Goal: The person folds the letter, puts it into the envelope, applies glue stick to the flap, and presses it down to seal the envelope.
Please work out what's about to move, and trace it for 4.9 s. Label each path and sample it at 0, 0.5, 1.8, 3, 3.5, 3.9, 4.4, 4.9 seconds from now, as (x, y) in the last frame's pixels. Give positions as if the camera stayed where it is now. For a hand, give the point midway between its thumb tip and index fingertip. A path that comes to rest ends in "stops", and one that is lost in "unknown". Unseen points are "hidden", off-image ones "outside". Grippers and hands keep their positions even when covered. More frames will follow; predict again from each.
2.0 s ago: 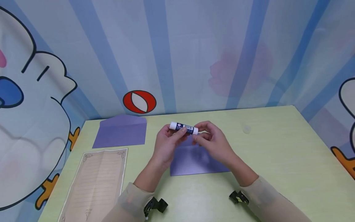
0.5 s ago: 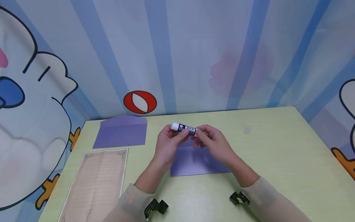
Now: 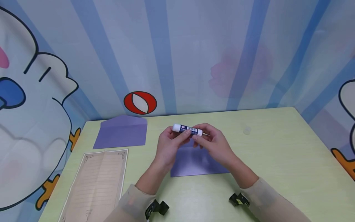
blue and white glue stick: (187, 130) (202, 119) (213, 139) (206, 146) (200, 147) (195, 147) (190, 149) (195, 147)
left hand: (186, 128) (180, 126) (184, 156) stops
right hand: (192, 131) (205, 121) (210, 139) (202, 145) (197, 145) (192, 146) (187, 146) (191, 145)

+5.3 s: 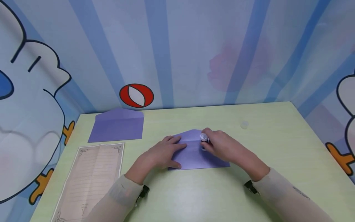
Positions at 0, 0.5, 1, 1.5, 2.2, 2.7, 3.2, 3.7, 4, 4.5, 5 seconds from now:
blue and white glue stick: (204, 141) (202, 140) (188, 143) (194, 144) (205, 142) (197, 141) (188, 143) (199, 142) (205, 141) (200, 142) (187, 144)
right hand: (199, 138) (198, 138) (185, 141) (191, 142) (201, 140) (193, 139) (185, 141) (195, 140) (200, 139) (196, 140) (184, 142)

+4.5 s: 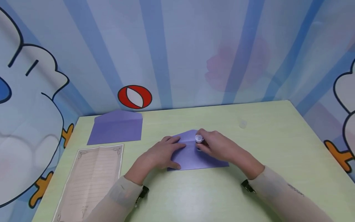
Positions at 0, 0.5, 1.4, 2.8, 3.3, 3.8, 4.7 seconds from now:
blue and white glue stick: (199, 142) (186, 144) (203, 142) (208, 118) (191, 117) (187, 117) (185, 117)
right hand: (195, 140) (183, 142) (199, 140) (210, 119) (195, 121) (191, 121) (191, 122)

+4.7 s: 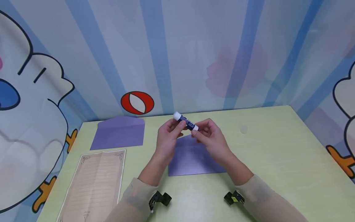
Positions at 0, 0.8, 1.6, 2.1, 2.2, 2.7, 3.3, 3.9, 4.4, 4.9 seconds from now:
blue and white glue stick: (186, 121) (187, 122) (186, 122) (186, 123) (186, 122) (186, 123) (185, 122) (177, 127) (174, 133) (175, 135)
left hand: (184, 119) (184, 120) (184, 119) (184, 120) (184, 120) (184, 120) (182, 119) (178, 122) (177, 131) (179, 133)
right hand: (193, 127) (193, 127) (193, 126) (193, 127) (193, 127) (192, 127) (192, 126) (224, 118) (235, 125) (229, 124)

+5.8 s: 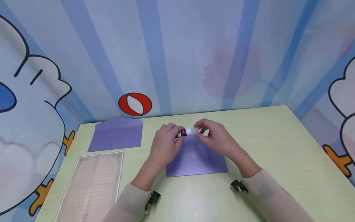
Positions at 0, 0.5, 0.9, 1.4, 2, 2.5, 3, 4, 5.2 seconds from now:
blue and white glue stick: (181, 133) (181, 135) (183, 135) (184, 137) (185, 138) (181, 129) (181, 130) (196, 128) (253, 124)
translucent glue stick cap: (195, 131) (193, 132) (192, 133) (193, 135) (193, 135) (186, 124) (176, 122) (188, 123) (245, 119)
left hand: (183, 132) (184, 134) (185, 134) (187, 136) (188, 136) (183, 129) (180, 127) (182, 127) (168, 132)
right hand: (193, 130) (192, 131) (191, 131) (192, 132) (193, 132) (193, 126) (186, 132) (195, 129) (245, 125)

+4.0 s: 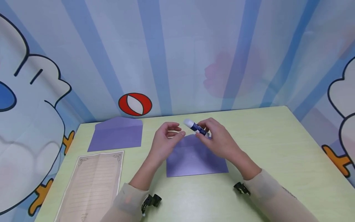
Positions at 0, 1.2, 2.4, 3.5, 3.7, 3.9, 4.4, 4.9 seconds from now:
blue and white glue stick: (196, 128) (252, 124) (254, 126) stops
translucent glue stick cap: (189, 123) (245, 120) stops
left hand: (182, 127) (168, 132) (169, 134) (173, 139) (173, 140) (172, 139) (171, 142) (171, 146)
right hand: (195, 129) (245, 125) (246, 126) (207, 135) (207, 137) (207, 135) (208, 137) (207, 143)

